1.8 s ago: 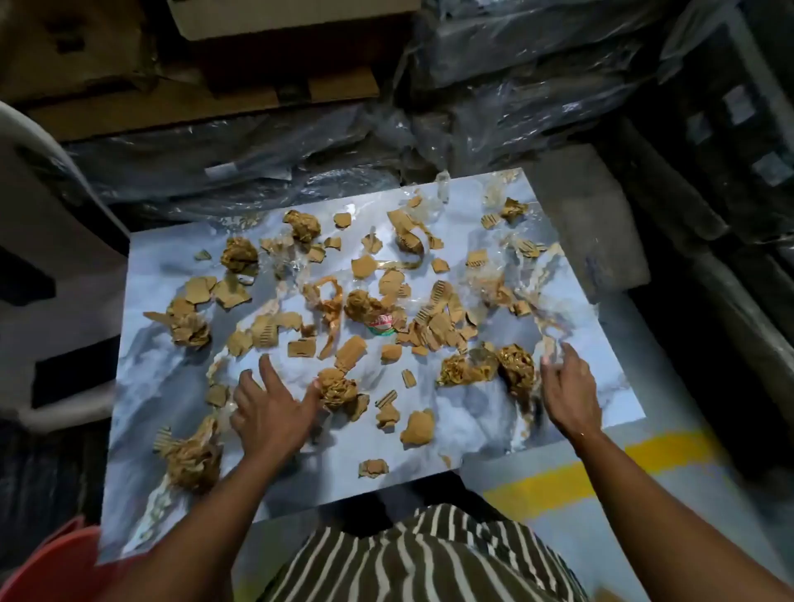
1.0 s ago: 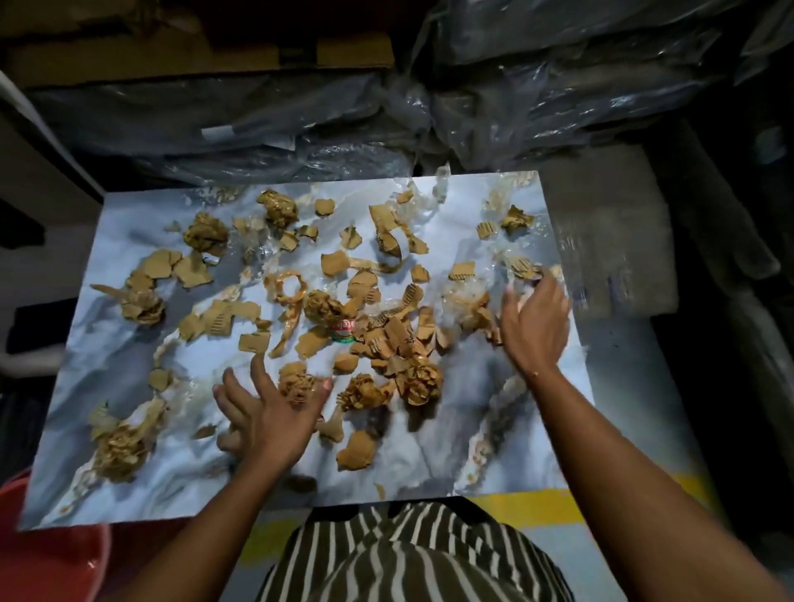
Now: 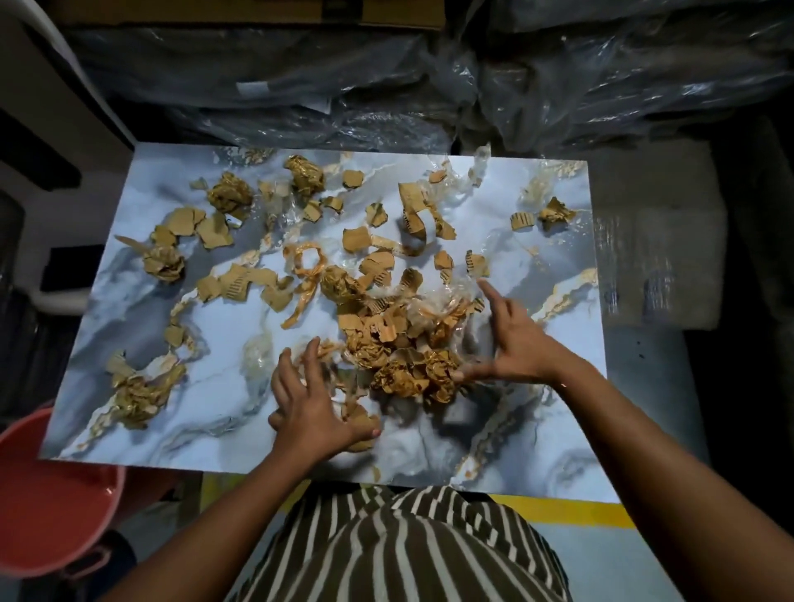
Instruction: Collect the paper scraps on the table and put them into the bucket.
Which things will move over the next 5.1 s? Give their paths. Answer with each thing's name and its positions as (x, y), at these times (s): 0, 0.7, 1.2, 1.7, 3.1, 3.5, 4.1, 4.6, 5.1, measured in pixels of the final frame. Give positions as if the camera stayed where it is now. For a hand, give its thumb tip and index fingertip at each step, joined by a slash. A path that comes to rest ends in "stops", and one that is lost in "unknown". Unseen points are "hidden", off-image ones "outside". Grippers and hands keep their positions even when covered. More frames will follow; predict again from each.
bunch of crumpled brown paper scraps: (399, 364) (403, 366) (404, 346) (288, 329) (114, 460) stops
left hand: (382, 426)/(315, 336) (413, 413)/(400, 315) (408, 401)/(386, 306) (216, 427)/(142, 330) (4, 544)/outside outside outside (121, 361)/(63, 362) (250, 333)/(216, 318)
right hand: (453, 372)/(480, 277) (408, 412)/(405, 326) (396, 402)/(392, 313) (207, 428)/(147, 340) (27, 488)/outside outside (32, 438)/(29, 380) (324, 337)/(347, 292) (358, 333)/(377, 305)

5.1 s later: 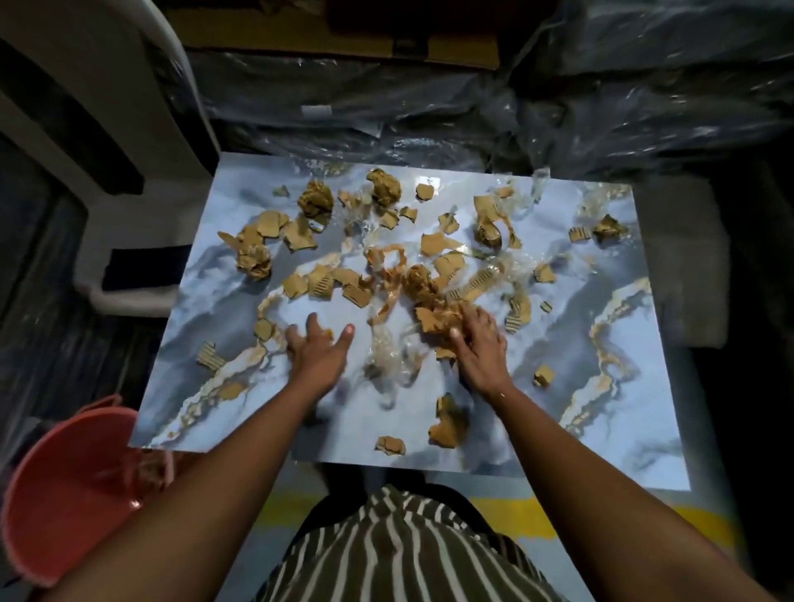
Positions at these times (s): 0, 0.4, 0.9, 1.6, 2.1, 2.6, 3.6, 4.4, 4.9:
bunch of paper scraps and clear plastic: (397, 355) (397, 355) (397, 355) (397, 355) (389, 354) (373, 358) (376, 327) (182, 370) (83, 451)
left hand: (349, 325)/(310, 313) (282, 342)/(230, 315) (340, 384)/(292, 335) (317, 383)/(273, 297) (351, 376)/(302, 291) (367, 416)/(341, 312) (370, 359)/(364, 290) (135, 429)/(75, 368) (11, 520)/outside
right hand: (454, 326)/(461, 304) (458, 349)/(485, 329) (378, 429)/(434, 371) (516, 339)/(537, 341) (417, 323)/(442, 289) (384, 411)/(394, 304) (368, 362)/(370, 300) (127, 438)/(90, 371) outside

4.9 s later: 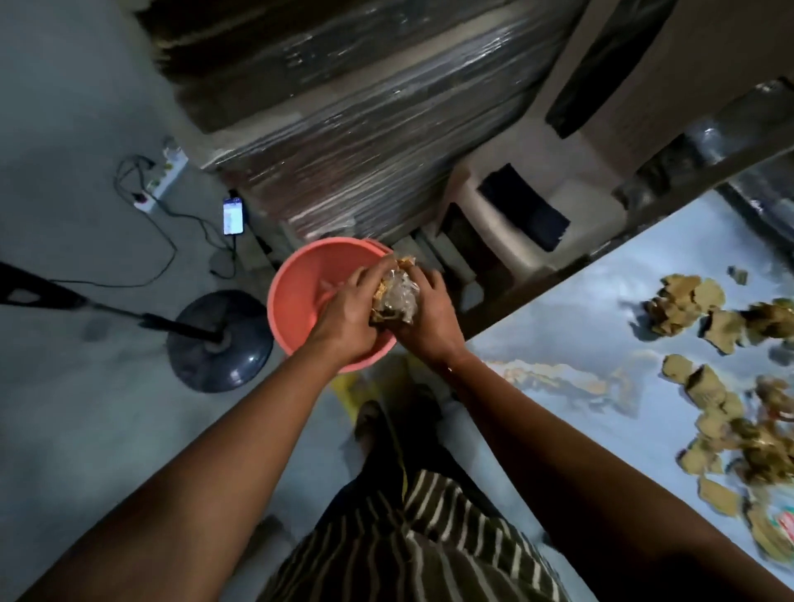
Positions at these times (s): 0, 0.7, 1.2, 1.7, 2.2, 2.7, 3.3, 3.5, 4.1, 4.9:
bunch of paper scraps and clear plastic: (396, 295) (351, 315) stops
left hand: (389, 330)/(396, 255) (317, 321)/(317, 295) (323, 331)/(300, 282) (389, 300)/(368, 239) (563, 366)/(587, 296) (667, 483)/(686, 424) (715, 561)/(708, 479) (748, 600)/outside (771, 599)/outside (779, 518)/(768, 423)
right hand: (382, 322)/(400, 264) (364, 319)/(360, 282) (351, 319)/(350, 279) (394, 298)/(411, 258) (557, 378)/(590, 336) (640, 530)/(681, 491) outside outside outside outside

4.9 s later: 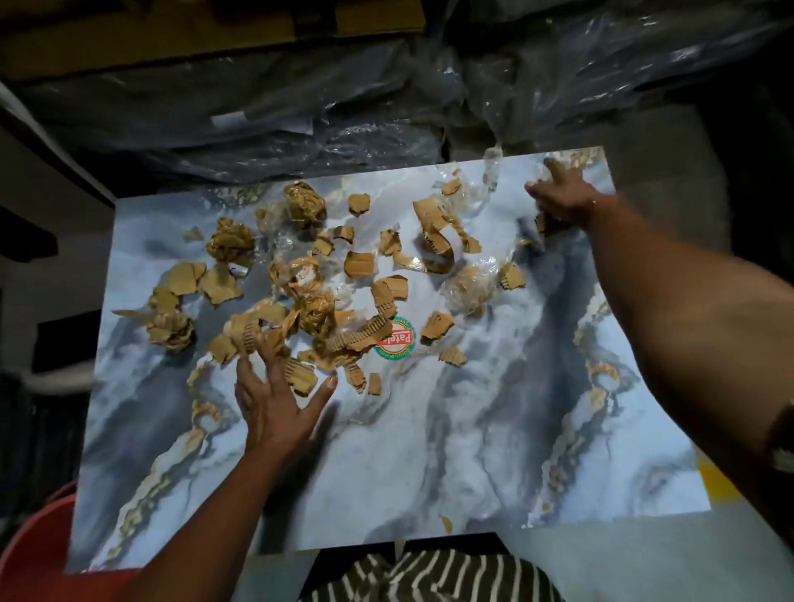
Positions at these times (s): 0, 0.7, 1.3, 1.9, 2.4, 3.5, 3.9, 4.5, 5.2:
bunch of cardboard scraps and clear plastic: (337, 335) (383, 361) (396, 364) (396, 371) (380, 354) (147, 449) outside outside (75, 592)
left hand: (331, 378)/(258, 336) (389, 409)/(331, 313) (346, 416)/(348, 295) (394, 434)/(389, 327) (373, 408)/(361, 326) (68, 551)/outside outside outside outside
right hand: (519, 182)/(550, 163) (404, 330)/(423, 299) (458, 475)/(503, 353) (387, 419)/(397, 326) (364, 402)/(369, 325) (51, 571)/(3, 497) outside outside outside

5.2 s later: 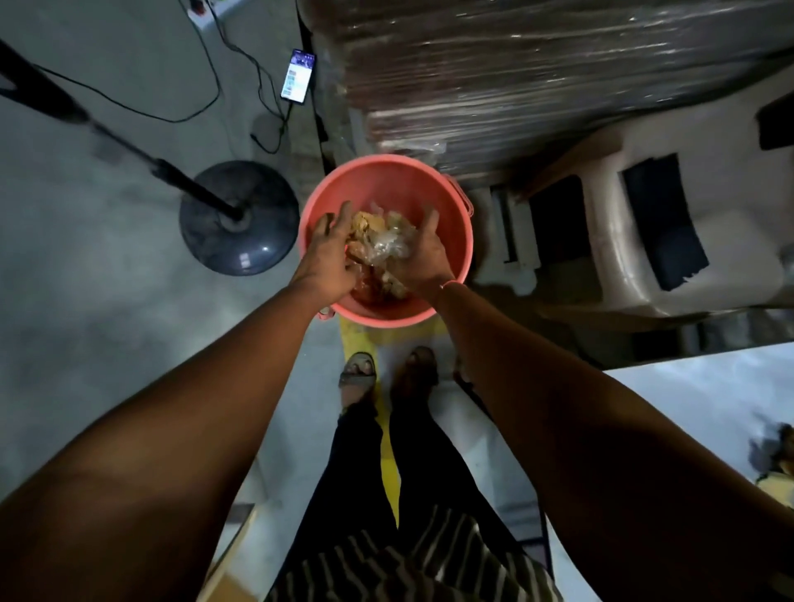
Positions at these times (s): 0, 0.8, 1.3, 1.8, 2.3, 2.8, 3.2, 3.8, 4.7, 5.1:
bunch of cardboard scraps and clear plastic: (378, 242) (385, 267) stops
left hand: (353, 269)/(346, 197) (355, 267)/(317, 197) (358, 269)/(324, 198) (361, 270)/(347, 194) (419, 298)/(412, 215) (596, 418)/(649, 335) (725, 599)/outside outside outside outside
right hand: (379, 266)/(425, 212) (382, 248)/(421, 227) (365, 236)/(418, 200) (384, 258)/(413, 207) (435, 297)/(489, 240) (609, 419)/(705, 394) outside outside outside outside

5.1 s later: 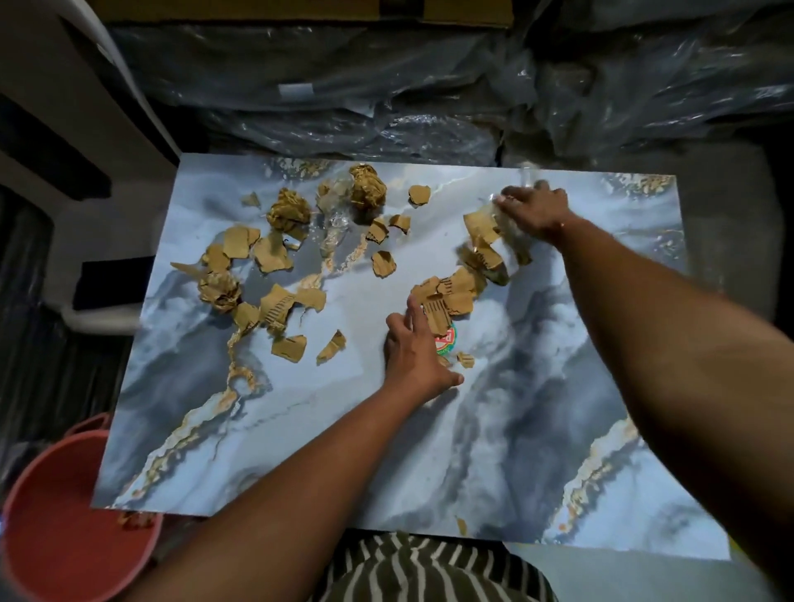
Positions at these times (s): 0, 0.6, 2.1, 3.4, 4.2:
bunch of cardboard strips and clear tape: (491, 241) (453, 344) (396, 341) (94, 486) (143, 483)
left hand: (468, 378)/(408, 296) (428, 364)/(387, 285) (394, 417)/(368, 332) outside outside
right hand: (498, 195)/(504, 194) (504, 282)/(505, 276) (386, 418)/(378, 334) outside (44, 556)/(14, 522)

